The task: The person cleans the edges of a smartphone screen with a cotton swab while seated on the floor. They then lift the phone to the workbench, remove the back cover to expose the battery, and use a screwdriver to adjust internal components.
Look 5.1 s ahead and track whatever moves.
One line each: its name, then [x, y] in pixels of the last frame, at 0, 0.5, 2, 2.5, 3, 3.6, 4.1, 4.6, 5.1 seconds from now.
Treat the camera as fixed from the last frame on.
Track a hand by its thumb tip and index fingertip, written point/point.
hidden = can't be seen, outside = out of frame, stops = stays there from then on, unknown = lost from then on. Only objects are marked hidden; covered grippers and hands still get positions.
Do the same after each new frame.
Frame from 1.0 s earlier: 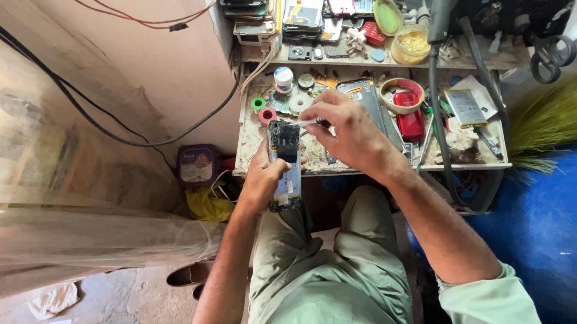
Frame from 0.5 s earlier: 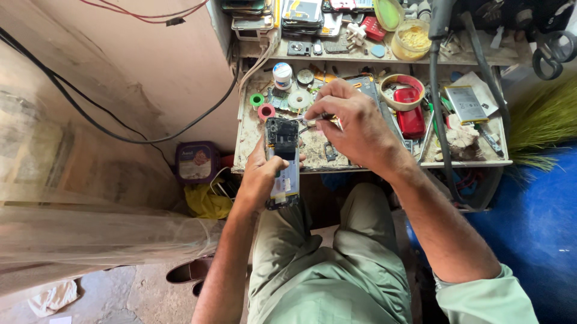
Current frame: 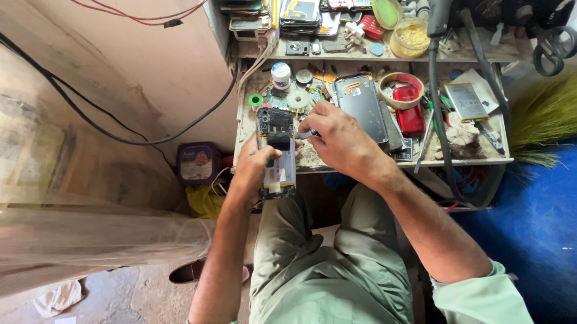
opened smartphone with exposed battery: [277, 154] [280, 153] [281, 159] [281, 159] [282, 158] [282, 158] [274, 154] [274, 154] [279, 175]
small gray screwdriver: [307, 134] [307, 114] [303, 112] [304, 112] [308, 112] [310, 113] [313, 130] [370, 115] [398, 123]
black motherboard cover plate: [276, 129] [280, 128] [282, 134] [283, 133] [284, 133] [284, 133] [275, 129] [273, 128] [276, 146]
left hand: [276, 154]/[287, 131] [278, 154]/[286, 124] [280, 156]/[286, 125] [280, 156]/[285, 125] [281, 155]/[289, 127] [280, 156]/[287, 128] [273, 155]/[281, 123] [272, 156]/[281, 129] [273, 174]/[287, 141]
right hand: [312, 137]/[303, 130] [308, 121]/[309, 107] [296, 119]/[300, 97] [301, 123]/[300, 103] [302, 115]/[301, 99] [309, 119]/[303, 109] [313, 136]/[309, 128] [364, 118]/[371, 109] [399, 123]/[407, 124]

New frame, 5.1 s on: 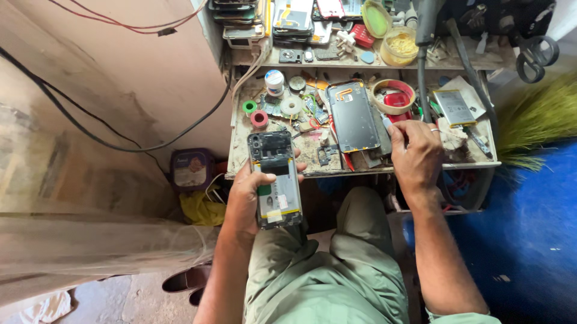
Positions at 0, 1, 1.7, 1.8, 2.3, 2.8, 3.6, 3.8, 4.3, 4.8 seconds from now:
opened smartphone with exposed battery: [275, 179] [292, 199] [295, 206] [295, 209] [300, 228] [300, 239] [297, 239] stops
black motherboard cover plate: [271, 151] [348, 120] [360, 122] stops
left hand: [269, 179]/[282, 146] [259, 168]/[306, 164] [293, 197]/[303, 175] [291, 199]/[299, 177] [283, 218]/[293, 203] [299, 220]/[299, 209] [299, 220]/[295, 209] [294, 224]/[295, 210] stops
right hand: [390, 128]/[398, 128] [348, 130]/[347, 124] [327, 180]/[335, 164] [321, 202]/[322, 187] [316, 241]/[312, 230] [313, 254]/[309, 242] [309, 253]/[304, 242] stops

